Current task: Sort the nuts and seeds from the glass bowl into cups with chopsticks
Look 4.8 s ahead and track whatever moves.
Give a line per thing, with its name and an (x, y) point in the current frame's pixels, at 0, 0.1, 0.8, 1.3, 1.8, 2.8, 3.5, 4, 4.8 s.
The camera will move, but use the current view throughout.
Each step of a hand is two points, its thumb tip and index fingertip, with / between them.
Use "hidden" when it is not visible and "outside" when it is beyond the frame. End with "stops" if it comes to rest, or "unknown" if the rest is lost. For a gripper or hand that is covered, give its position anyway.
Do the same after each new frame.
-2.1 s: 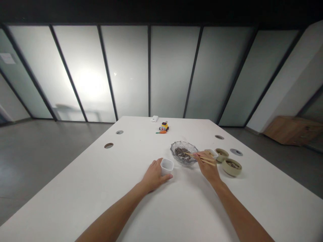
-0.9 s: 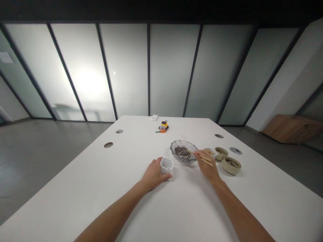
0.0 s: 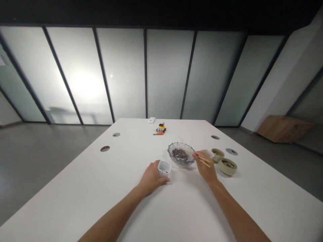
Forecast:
right hand: (194, 155)/(192, 157) (193, 155)/(191, 157) (198, 150)/(195, 153) (194, 153)/(193, 157) (195, 153)/(195, 156) (197, 149)/(193, 154) (193, 154)/(191, 157) stops

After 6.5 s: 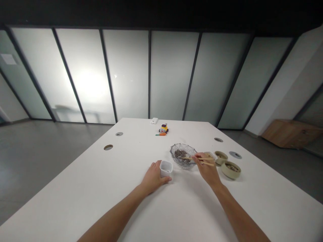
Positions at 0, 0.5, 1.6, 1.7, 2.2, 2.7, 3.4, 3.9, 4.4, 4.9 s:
right hand: (193, 156)/(193, 158) (196, 156)/(195, 159) (191, 159)/(189, 161) (192, 159)/(189, 161) (193, 157)/(190, 160) (193, 157)/(191, 160) (198, 155)/(196, 158) (196, 155)/(195, 160) (199, 154)/(199, 161) (198, 155)/(197, 159)

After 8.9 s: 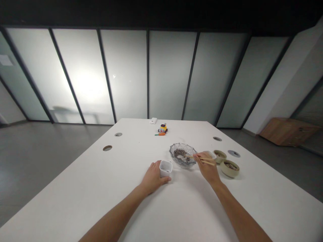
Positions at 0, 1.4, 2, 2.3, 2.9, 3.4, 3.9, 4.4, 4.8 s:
pair of wooden chopsticks: (201, 159) (200, 160) (204, 157) (201, 159) (187, 168) (187, 168) (193, 165) (183, 172) (173, 168)
small white plastic cup: (166, 169) (166, 168) (166, 168) (163, 166) (162, 164) (162, 164) (159, 161) (147, 155) (141, 152)
small dark seed: hidden hidden (174, 153) (170, 162) (170, 162) (169, 161) (169, 156) (160, 157) (153, 159)
left hand: (168, 179)/(164, 167) (168, 179)/(164, 167) (169, 179)/(165, 167) (167, 175)/(162, 164) (166, 172)/(161, 163) (166, 173)/(161, 163) (164, 168)/(159, 160) (154, 158)/(147, 153) (147, 154)/(140, 150)
right hand: (194, 155)/(193, 159) (194, 156)/(193, 159) (199, 151)/(197, 155) (193, 155)/(192, 159) (180, 166)/(181, 170) (180, 166)/(180, 170) (186, 161)/(185, 164) (176, 169)/(175, 171) (168, 167)/(166, 168)

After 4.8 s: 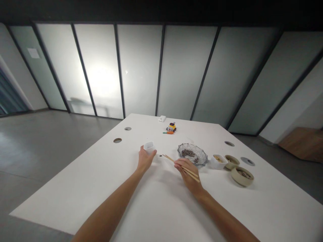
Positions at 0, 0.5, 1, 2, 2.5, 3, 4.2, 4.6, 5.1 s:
pair of wooden chopsticks: (181, 167) (171, 171) (171, 171) (173, 165) (179, 162) (208, 156) (212, 158) stops
small white plastic cup: (149, 148) (150, 148) (151, 148) (152, 149) (152, 149) (158, 155) stops
small dark seed: (160, 155) (160, 155) (160, 155) (160, 154) (163, 148) hidden hidden hidden hidden
left hand: (154, 150)/(148, 146) (156, 151)/(149, 147) (156, 152)/(150, 147) (157, 152)/(151, 148) (157, 154)/(151, 148) (161, 160)/(157, 152) stops
right hand: (176, 165)/(173, 166) (166, 169)/(163, 169) (165, 169)/(164, 171) (167, 162)/(167, 166) (173, 159)/(172, 161) (200, 150)/(198, 151) (206, 152)/(204, 157) stops

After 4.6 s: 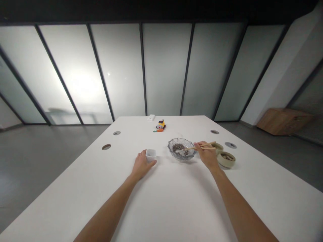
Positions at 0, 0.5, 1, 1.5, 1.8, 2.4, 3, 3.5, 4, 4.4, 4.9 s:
pair of wooden chopsticks: (200, 149) (199, 148) (200, 148) (199, 148) (199, 149) (197, 150) (199, 149) (183, 153) (197, 152) (195, 154) (194, 154)
right hand: (195, 143)/(195, 148) (194, 144)/(194, 147) (195, 143)/(195, 148) (193, 144)/(193, 148) (193, 144)/(193, 148) (190, 146)/(191, 150) (191, 146)/(191, 149) (177, 148)/(177, 151) (191, 147)/(190, 150) (190, 150)/(188, 153) (188, 151)/(187, 154)

